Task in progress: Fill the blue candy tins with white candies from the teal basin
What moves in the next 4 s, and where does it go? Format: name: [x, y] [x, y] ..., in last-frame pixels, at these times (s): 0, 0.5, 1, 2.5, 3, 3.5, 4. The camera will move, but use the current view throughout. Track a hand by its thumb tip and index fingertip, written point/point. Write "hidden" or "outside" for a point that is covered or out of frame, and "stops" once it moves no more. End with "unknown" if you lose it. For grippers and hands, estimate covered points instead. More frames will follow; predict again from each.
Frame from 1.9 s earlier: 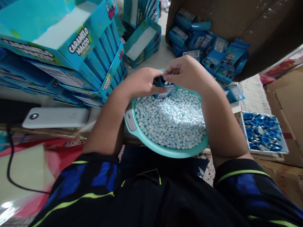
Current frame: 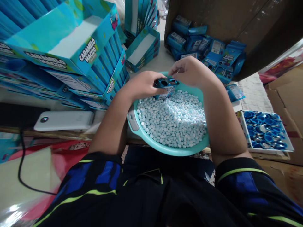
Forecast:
blue candy tin: [165, 88] [164, 77] [166, 81] [164, 87] stops
left hand: [168, 92]/[169, 84] [164, 78]/[164, 71] [162, 85]/[166, 75] [167, 91]/[169, 82] [167, 89]/[167, 81] [167, 90]/[167, 84] [167, 91]/[168, 84]
right hand: [174, 79]/[169, 79] [168, 106]/[174, 101] [153, 117]/[162, 109] [160, 42]/[163, 64] [159, 40]/[164, 67] [168, 61]/[172, 69] [167, 85]/[170, 84]

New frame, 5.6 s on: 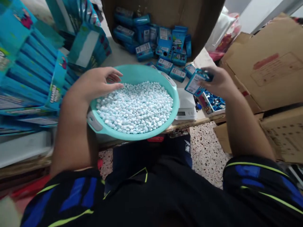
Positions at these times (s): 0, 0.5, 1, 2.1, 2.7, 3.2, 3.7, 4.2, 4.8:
blue candy tin: [198, 82] [193, 87] [188, 91] [190, 90] [190, 90] [191, 91] [174, 68] [151, 72] [155, 76]
left hand: [126, 90]/[127, 82] [127, 103]/[126, 100] [135, 100]/[135, 99] [142, 85]/[143, 86] [145, 88]/[142, 87] [146, 99]/[144, 95] [138, 58]/[145, 69] [145, 74]/[149, 76] [146, 77]/[150, 78]

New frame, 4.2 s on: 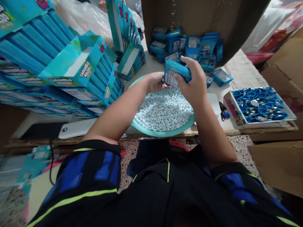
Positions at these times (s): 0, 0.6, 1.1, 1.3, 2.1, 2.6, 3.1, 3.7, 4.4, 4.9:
blue candy tin: [177, 74] [180, 78] [177, 83] [178, 80] [183, 73] [220, 91] [219, 94] [219, 94] [217, 98] [216, 39]
left hand: [171, 76]/[174, 78] [172, 79]/[175, 80] [167, 68]/[168, 72] [167, 69]/[167, 73] [171, 88]/[168, 90] [169, 97]/[166, 93] [167, 96]/[164, 95] [174, 90]/[167, 88] [168, 89]/[168, 89] [84, 73]/[74, 66]
right hand: [175, 76]/[176, 61] [180, 81]/[178, 71] [178, 90]/[177, 67] [179, 89]/[176, 72] [185, 79]/[186, 56] [217, 96]/[233, 79] [230, 116]/[232, 109] [234, 116]/[233, 114] [213, 101]/[220, 90] [215, 50]/[228, 23]

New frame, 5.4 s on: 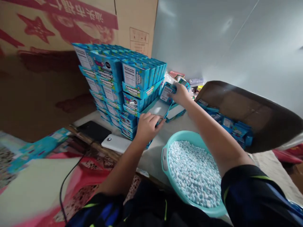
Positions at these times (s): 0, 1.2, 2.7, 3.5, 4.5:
blue candy tin: [168, 93] [175, 98] stops
blue candy tin: hidden [239, 155] [223, 153] [205, 141] [201, 134]
left hand: [164, 120]/[162, 121] [157, 118]/[152, 120] [210, 143]/[205, 131] [199, 145]/[200, 135] [200, 137]/[195, 128]
right hand: [169, 95]/[170, 90] [221, 150]/[230, 140] [214, 152]/[216, 132] [194, 191]/[200, 160] [189, 165]/[184, 145]

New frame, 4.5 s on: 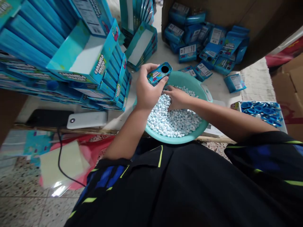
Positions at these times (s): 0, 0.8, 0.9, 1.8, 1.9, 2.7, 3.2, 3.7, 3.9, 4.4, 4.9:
blue candy tin: [159, 74] [172, 65] [170, 71] [181, 89] [181, 88] [181, 85] [180, 87] [182, 87] [182, 86] [179, 81] [181, 82]
left hand: [168, 78]/[158, 66] [176, 73]/[174, 57] [174, 78]/[173, 64] [183, 93]/[184, 85] [183, 97]/[186, 88] [186, 94]/[186, 81] [185, 95]/[189, 85] [187, 95]/[191, 84] [185, 93]/[190, 86] [181, 87]/[184, 78] [184, 87]/[185, 80]
right hand: [168, 111]/[160, 93] [171, 109]/[164, 101] [171, 106]/[166, 102] [190, 67]/[187, 65] [181, 74]/[181, 71] [222, 58]/[200, 76] [221, 61]/[195, 75] [219, 59]/[192, 74] [222, 59]/[193, 74] [211, 63]/[188, 68] [201, 71]/[181, 69]

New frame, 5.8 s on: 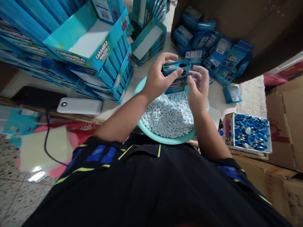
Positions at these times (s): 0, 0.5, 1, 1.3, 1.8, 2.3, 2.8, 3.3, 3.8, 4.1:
blue candy tin: [177, 76] [166, 65] [174, 77] [175, 81] [177, 84] [177, 91] [181, 96] [179, 90] stops
left hand: [185, 70]/[180, 56] [172, 58]/[167, 53] [178, 78]/[177, 69] [177, 84]/[178, 73] [177, 89]/[180, 80] [182, 101]/[184, 93] [184, 103]/[186, 93] [186, 99]/[185, 92] [187, 96]/[187, 89] [187, 96]/[185, 91]
right hand: [189, 75]/[185, 68] [156, 119]/[165, 104] [160, 124]/[160, 108] [164, 119]/[161, 112] [165, 106]/[164, 101] [184, 78]/[186, 70] [195, 74]/[192, 68] [176, 82]/[182, 74] [177, 82]/[181, 75] [184, 79]/[183, 72]

